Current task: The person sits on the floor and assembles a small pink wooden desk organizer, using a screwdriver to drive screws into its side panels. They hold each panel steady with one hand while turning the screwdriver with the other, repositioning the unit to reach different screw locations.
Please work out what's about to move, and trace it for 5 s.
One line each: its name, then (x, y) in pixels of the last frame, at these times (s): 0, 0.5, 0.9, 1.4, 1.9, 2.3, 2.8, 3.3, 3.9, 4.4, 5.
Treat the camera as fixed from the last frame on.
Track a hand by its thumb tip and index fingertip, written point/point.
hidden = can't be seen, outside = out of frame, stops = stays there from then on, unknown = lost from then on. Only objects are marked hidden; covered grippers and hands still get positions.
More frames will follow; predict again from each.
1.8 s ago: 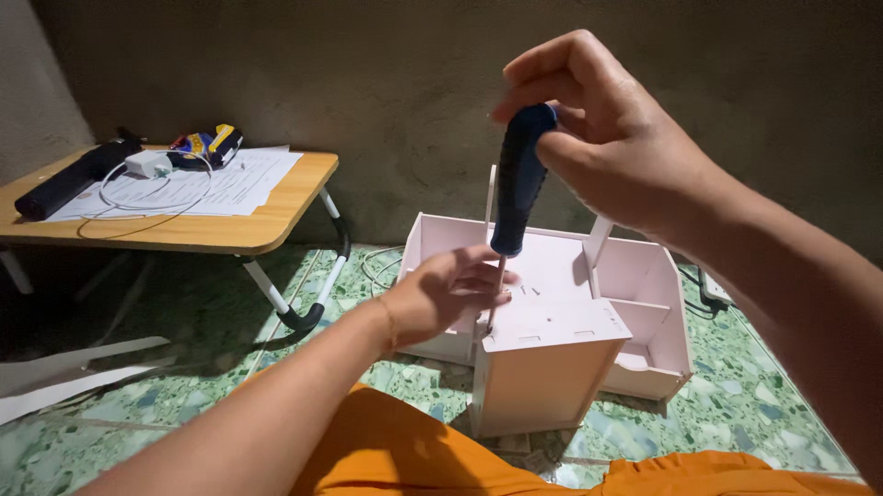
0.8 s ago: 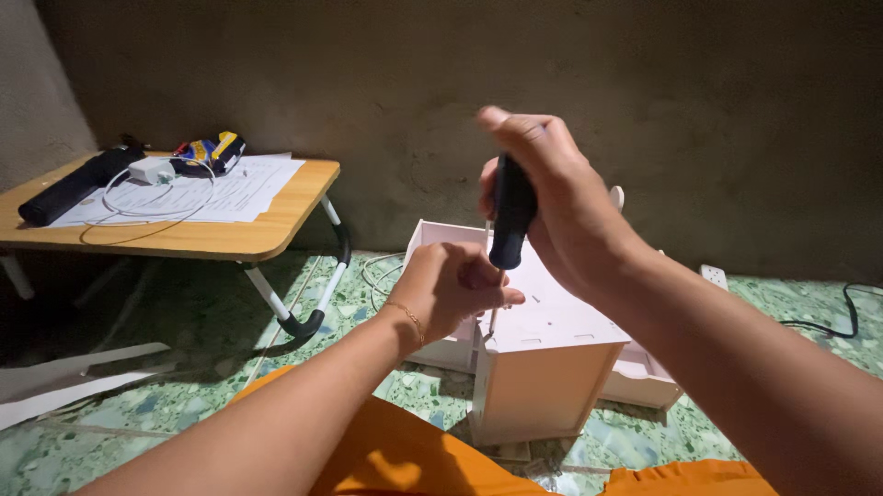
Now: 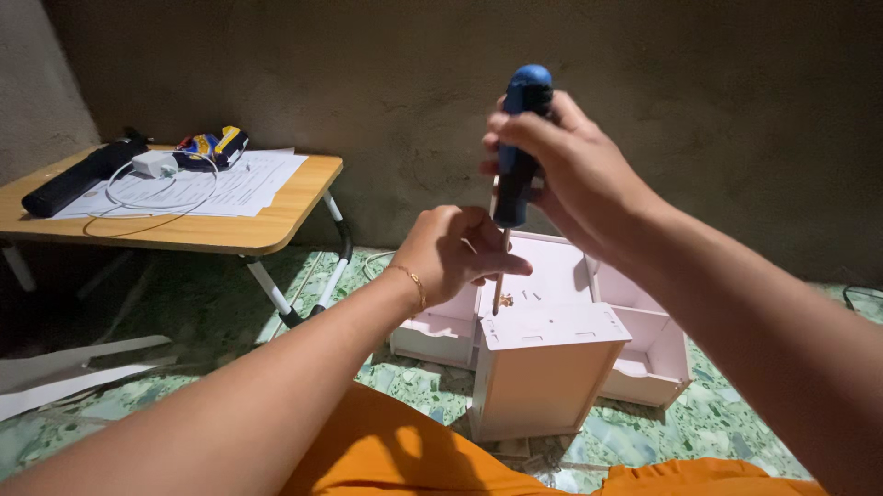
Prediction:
blue and black screwdriver: (513, 196) (514, 213) (519, 215) (575, 275) (579, 326) (582, 324) (592, 253) (530, 204) (505, 215) (509, 218) (512, 218)
left hand: (529, 269)/(495, 262) (524, 283)/(499, 271) (525, 285)/(504, 271) (481, 328)/(492, 321) (491, 326)/(491, 322) (494, 332)/(494, 325) (492, 325)/(494, 318) (510, 282)/(529, 272) (497, 280)/(506, 282) (501, 280)/(510, 283) (501, 295)/(501, 282)
right hand: (499, 131)/(502, 115) (495, 154)/(515, 144) (502, 157)/(522, 149) (507, 254)/(519, 218) (509, 330)/(518, 309) (503, 332)/(516, 310) (548, 209)/(573, 192) (535, 129)/(534, 107) (504, 179)/(511, 148) (509, 183)/(521, 148) (506, 174)/(537, 138)

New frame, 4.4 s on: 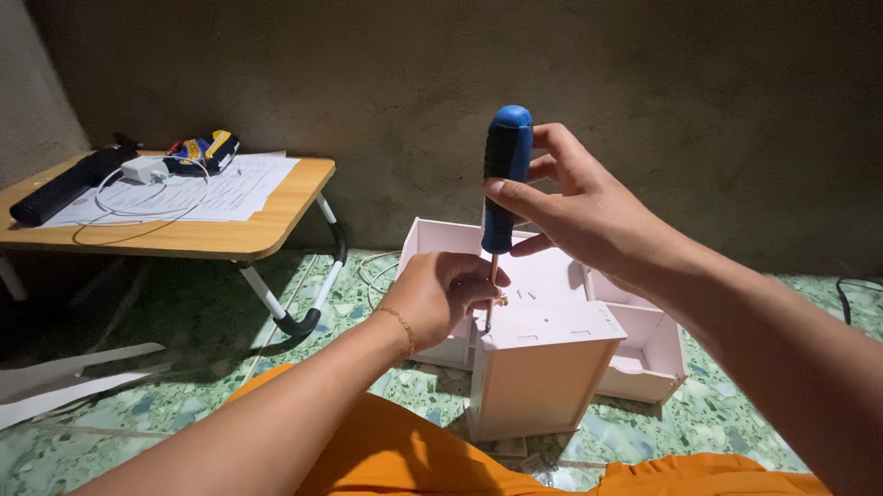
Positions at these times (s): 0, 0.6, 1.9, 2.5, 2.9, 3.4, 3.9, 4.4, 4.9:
left hand: (493, 285)/(502, 287) (493, 300)/(493, 287) (500, 292)/(494, 285) (506, 297)/(508, 278) (503, 297)/(501, 287) (511, 297)/(488, 292) (502, 297)/(507, 290) (514, 299)/(495, 287) (513, 301)/(476, 297)
right hand: (497, 189)/(508, 153) (494, 180)/(524, 142) (489, 200)/(511, 159) (502, 199)/(504, 176) (494, 194)/(500, 174) (496, 190)/(526, 162) (496, 205)/(489, 180) (498, 192)/(528, 162) (485, 177)/(498, 159)

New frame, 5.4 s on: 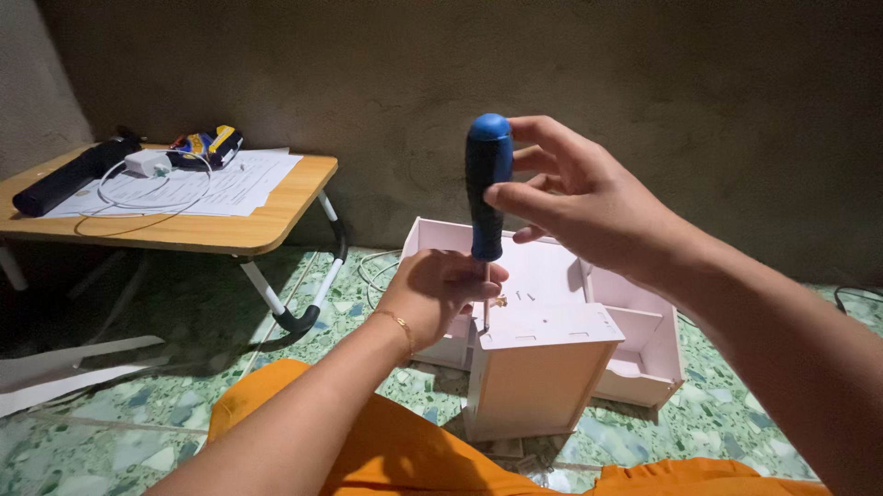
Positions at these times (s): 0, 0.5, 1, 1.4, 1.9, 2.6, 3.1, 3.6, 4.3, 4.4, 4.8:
blue and black screwdriver: (487, 227) (494, 224) (493, 225) (486, 225) (502, 226) (498, 225) (513, 233) (508, 229) (509, 223) stops
left hand: (489, 290)/(495, 286) (507, 292)/(486, 289) (485, 272)/(497, 271) (486, 286)/(484, 282) (504, 289)/(488, 283) (497, 299)/(486, 288) (508, 300)/(479, 298) (513, 304)/(480, 296) (518, 235)/(518, 205) (523, 234)/(509, 202) (526, 217)/(490, 199)
right hand: (498, 195)/(491, 142) (485, 167)/(520, 133) (488, 173)/(489, 132) (505, 171)/(485, 127) (492, 187)/(518, 158) (493, 195)/(500, 179) (483, 181)/(517, 153) (480, 156)/(520, 150) (543, 155)/(518, 115) (540, 158)/(523, 108) (498, 177)/(540, 149)

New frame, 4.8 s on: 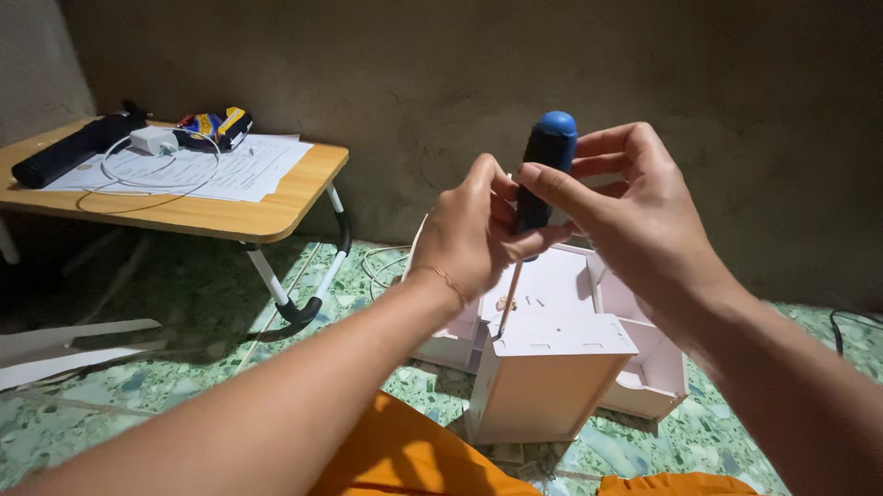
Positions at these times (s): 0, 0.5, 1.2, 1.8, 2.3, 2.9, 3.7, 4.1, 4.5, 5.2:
left hand: (552, 220)/(517, 199) (525, 279)/(538, 253) (534, 287)/(513, 252) (518, 298)/(518, 295) (532, 302)/(499, 295) (518, 291)/(525, 286) (525, 310)/(524, 296) (518, 303)/(518, 296) (529, 305)/(503, 296) (538, 314)/(509, 291)
right hand: (534, 177)/(575, 152) (538, 190)/(546, 145) (558, 185)/(577, 131) (545, 191)/(540, 120) (528, 179)/(559, 147) (545, 183)/(546, 124) (538, 114)/(540, 141) (525, 119)/(516, 156) (515, 137)/(536, 116) (518, 139)/(534, 140)

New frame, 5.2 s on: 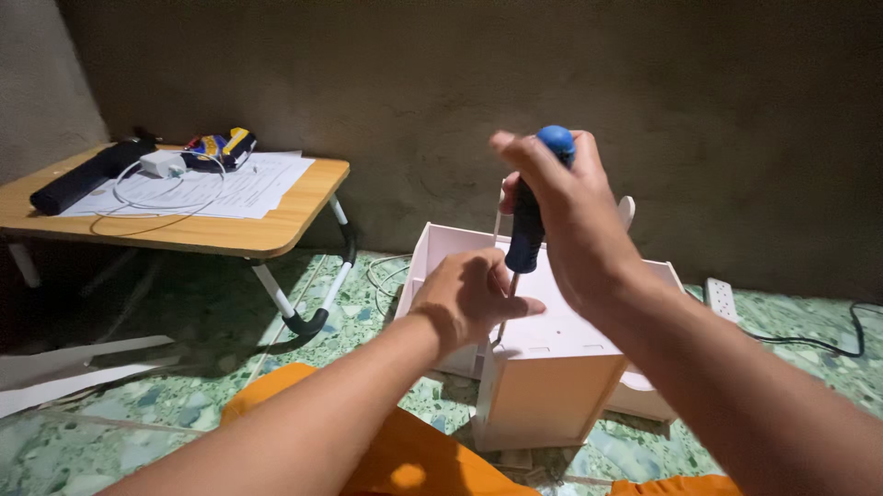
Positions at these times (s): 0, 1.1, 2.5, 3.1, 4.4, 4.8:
blue and black screwdriver: (526, 238) (570, 249) (622, 352) (618, 358) (630, 360) (619, 365)
small pink wooden drawer: (549, 382) (549, 382) (469, 306) (459, 304) stops
left hand: (539, 316)/(510, 293) (524, 367)/(511, 252) (468, 330)/(458, 286) (478, 331)/(451, 292) (458, 326)/(457, 294) (452, 325)/(453, 292)
right hand: (504, 143)/(523, 143) (588, 199)/(589, 179) (672, 399)/(659, 354) (673, 404)/(651, 353) (699, 371)/(667, 365) (686, 340)/(662, 376)

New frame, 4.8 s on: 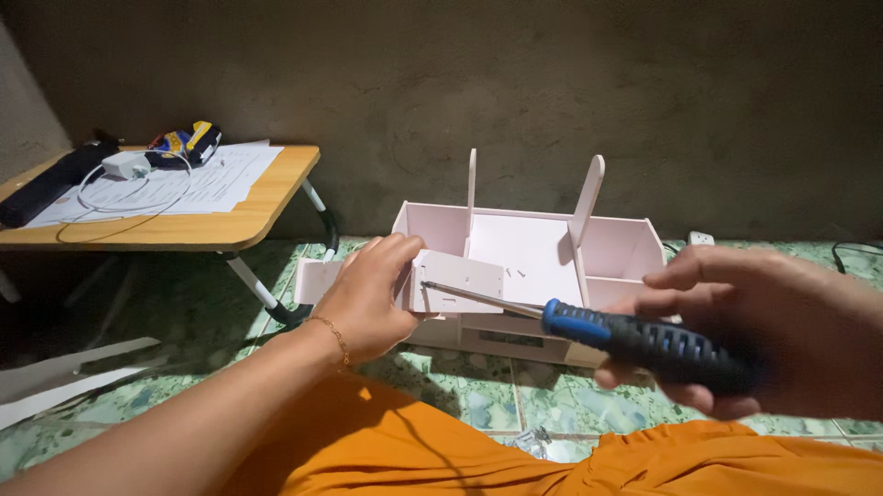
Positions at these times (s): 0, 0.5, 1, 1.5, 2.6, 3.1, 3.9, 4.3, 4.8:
blue and black screwdriver: (585, 325) (580, 330) (572, 341) (555, 322) (554, 311) (588, 316) (581, 342) (584, 345) (570, 345)
left hand: (420, 302)/(418, 269) (427, 299)/(423, 247) (410, 308)/(423, 253) (435, 296)/(428, 247) (447, 303)/(426, 249) (421, 299)/(434, 242) (422, 301)/(434, 248) (428, 296)/(432, 246) (414, 302)/(429, 247)
right hand: (646, 294)/(629, 332) (655, 309)/(608, 363) (606, 321)/(588, 374) (577, 363)/(579, 327) (595, 298)/(568, 292) (615, 305)/(640, 332) (600, 355)/(603, 326) (626, 301)/(615, 354) (614, 450)/(585, 338)

